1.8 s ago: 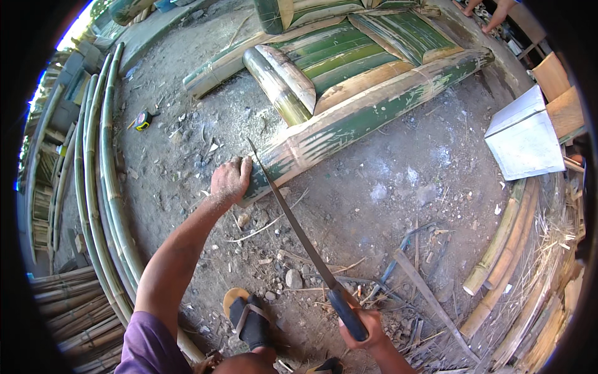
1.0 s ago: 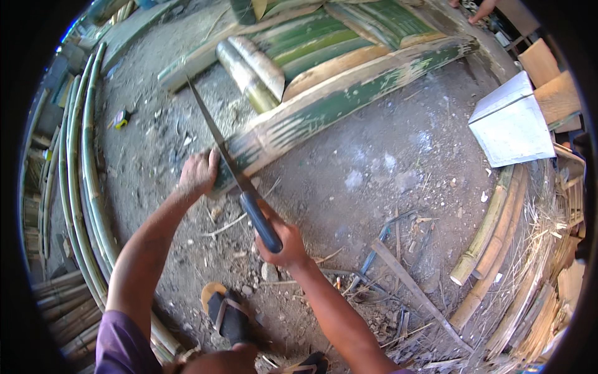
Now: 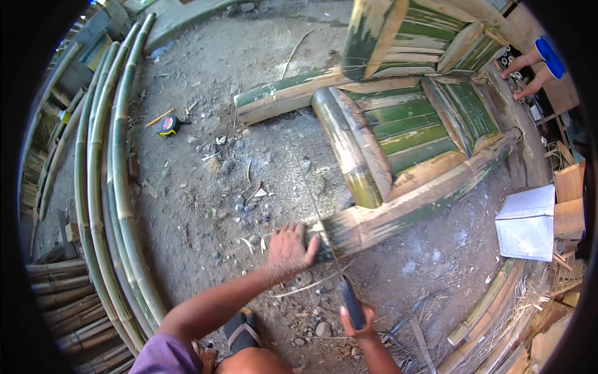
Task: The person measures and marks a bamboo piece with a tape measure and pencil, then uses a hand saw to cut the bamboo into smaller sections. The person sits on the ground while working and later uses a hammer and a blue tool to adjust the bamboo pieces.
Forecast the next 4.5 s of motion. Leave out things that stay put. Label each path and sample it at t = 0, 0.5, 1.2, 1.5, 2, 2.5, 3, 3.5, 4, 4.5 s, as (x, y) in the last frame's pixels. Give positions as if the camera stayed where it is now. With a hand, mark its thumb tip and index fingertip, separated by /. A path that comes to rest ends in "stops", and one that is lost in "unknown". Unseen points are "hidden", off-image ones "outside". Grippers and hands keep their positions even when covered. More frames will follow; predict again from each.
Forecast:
hand saw with orange and black handle: (329, 245) (343, 253) (336, 268) (335, 262) (333, 250) (342, 248) (337, 246) (336, 275) (382, 287) (440, 261)
left hand: (316, 236)/(300, 225) (299, 251)/(296, 227) (304, 234)/(301, 224) (304, 230)/(300, 222) (308, 234)/(301, 230) (297, 250)/(296, 234) (291, 246)/(294, 230) (285, 241)/(292, 216) (290, 232)/(291, 212) (361, 297)/(373, 284)
right hand: (341, 310)/(344, 304) (348, 319)/(349, 315) (355, 347)/(356, 339) (349, 328)/(348, 327) (345, 316)/(352, 318) (349, 313)/(348, 313) (345, 313)/(347, 312) (361, 349)/(357, 342) (380, 353)/(383, 353) (400, 302)/(416, 294)

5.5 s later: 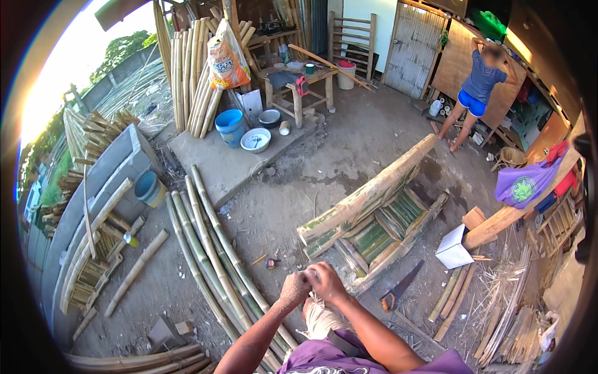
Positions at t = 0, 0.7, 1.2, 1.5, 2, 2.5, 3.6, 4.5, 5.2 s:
claw hammer with black and yellow handle: hidden hidden hidden (324, 61) (324, 61) (324, 60) (314, 67) (346, 58) (427, 70)
left hand: (312, 279)/(310, 279) (279, 146)/(279, 149) (313, 99)/(315, 102) (333, 79)/(334, 82) (342, 67)/(342, 69) (338, 65)/(339, 66) (321, 68)/(318, 71) (351, 59)/(352, 62) (421, 70)/(419, 74)
right hand: (310, 275)/(312, 270) (285, 148)/(285, 148) (319, 105)/(318, 107) (341, 82)/(341, 84) (355, 60)/(355, 61) (357, 55)/(357, 56) (343, 57)/(343, 58) (346, 60)/(348, 65) (424, 70)/(426, 73)

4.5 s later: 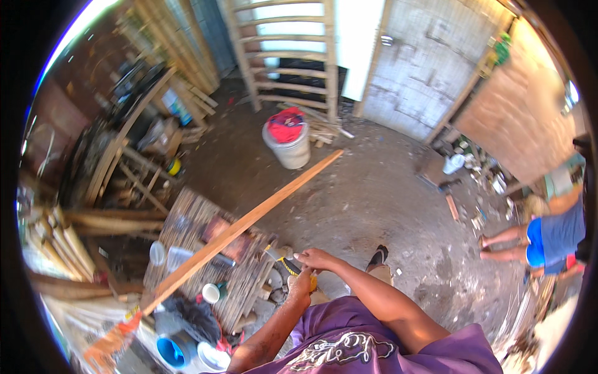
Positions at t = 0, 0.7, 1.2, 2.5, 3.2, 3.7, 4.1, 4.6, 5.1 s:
claw hammer with black and yellow handle: (292, 266) (491, 212) (491, 199) (486, 219) (465, 336) outside outside outside outside
chisel with blue handle: hidden (482, 210) (482, 210) (489, 196) (464, 349) outside outside outside outside
left hand: (309, 267)/(311, 271) (476, 203)/(470, 208) (488, 193)/(487, 196) (476, 206)/(481, 210) (459, 347)/(459, 344) outside outside outside outside
right hand: (294, 258)/(302, 265) (486, 209)/(484, 212) (493, 196)/(490, 198) (495, 205)/(494, 201) (480, 338)/(473, 339) outside outside outside outside

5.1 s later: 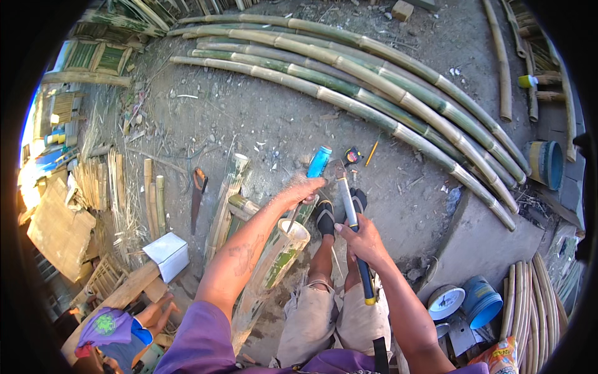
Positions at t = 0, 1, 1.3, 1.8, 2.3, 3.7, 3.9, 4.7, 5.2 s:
claw hammer with black and yellow handle: (355, 232) (369, 199) (385, 166) (377, 191) (393, 194) (369, 201) (371, 202) (382, 183) (369, 208)
chisel with blue handle: (307, 185) (307, 197) (309, 197) (310, 204) (304, 209) (319, 190) (316, 190) (307, 207) (316, 184)
left hand: (325, 181)/(315, 186) (325, 192)/(315, 195) (324, 194)/(315, 199) (323, 201)/(314, 205) (325, 209)/(316, 210) (334, 189)/(326, 190) (330, 188)/(323, 190) (320, 199)/(312, 202) (329, 181)/(323, 186)
right hand: (339, 227)/(347, 230) (365, 196)/(371, 195) (374, 164)/(376, 163) (372, 193)/(374, 187) (389, 198)/(392, 196) (358, 197)/(364, 197) (362, 196)/(366, 197) (373, 180)/(376, 177) (359, 202)/(365, 204)

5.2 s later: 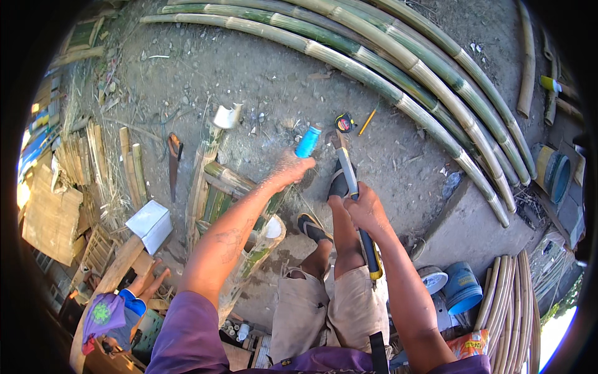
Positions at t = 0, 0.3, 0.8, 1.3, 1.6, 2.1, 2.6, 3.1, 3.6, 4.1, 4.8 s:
claw hammer with black and yellow handle: (357, 204) (363, 207) (363, 209) (375, 202) (379, 192) (358, 217) (359, 215) (365, 212) (374, 200) (367, 186) (370, 162)
chisel with blue handle: (296, 164) (293, 168) (296, 184) (295, 186) (294, 189) (276, 206) (268, 161) (298, 168) stops
left hand: (312, 163)/(305, 168) (310, 168)/(300, 171) (314, 185)/(303, 190) (312, 186)/(301, 190) (313, 191)/(301, 194) (290, 205)/(280, 208) (286, 158)/(277, 164) (312, 167)/(303, 171) stops
right hand: (346, 196)/(352, 197) (351, 202)/(358, 203) (351, 206)/(358, 205) (366, 200)/(372, 199) (374, 186)/(378, 180) (351, 220)/(355, 210) (346, 216)/(353, 214) (354, 212)/(361, 212) (365, 201)/(368, 195) (353, 181)/(363, 186) (358, 151)/(364, 150)

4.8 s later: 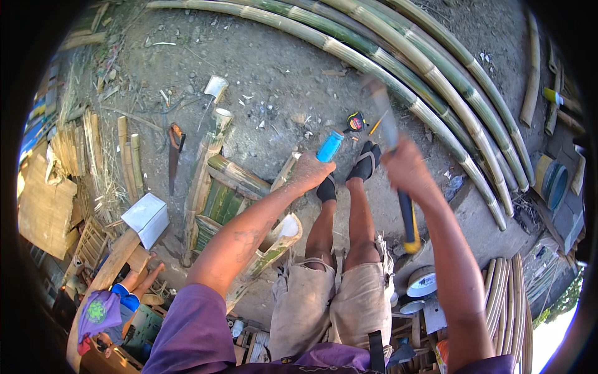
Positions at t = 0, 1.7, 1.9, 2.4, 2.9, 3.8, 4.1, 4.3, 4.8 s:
claw hammer with black and yellow handle: (396, 164) (356, 212) (361, 220) (305, 227) outside hidden hidden hidden hidden
chisel with blue handle: (315, 166) (270, 216) (250, 202) (239, 194) (212, 347) hidden hidden hidden hidden
left hand: (331, 167)/(321, 171) (289, 228)/(282, 217) (266, 195)/(253, 199) (243, 182)/(248, 182) unknown
right hand: (387, 152)/(391, 151) (346, 211)/(349, 204) (347, 218)/(355, 217) (274, 240)/(294, 215) (257, 373)/(276, 359) unknown

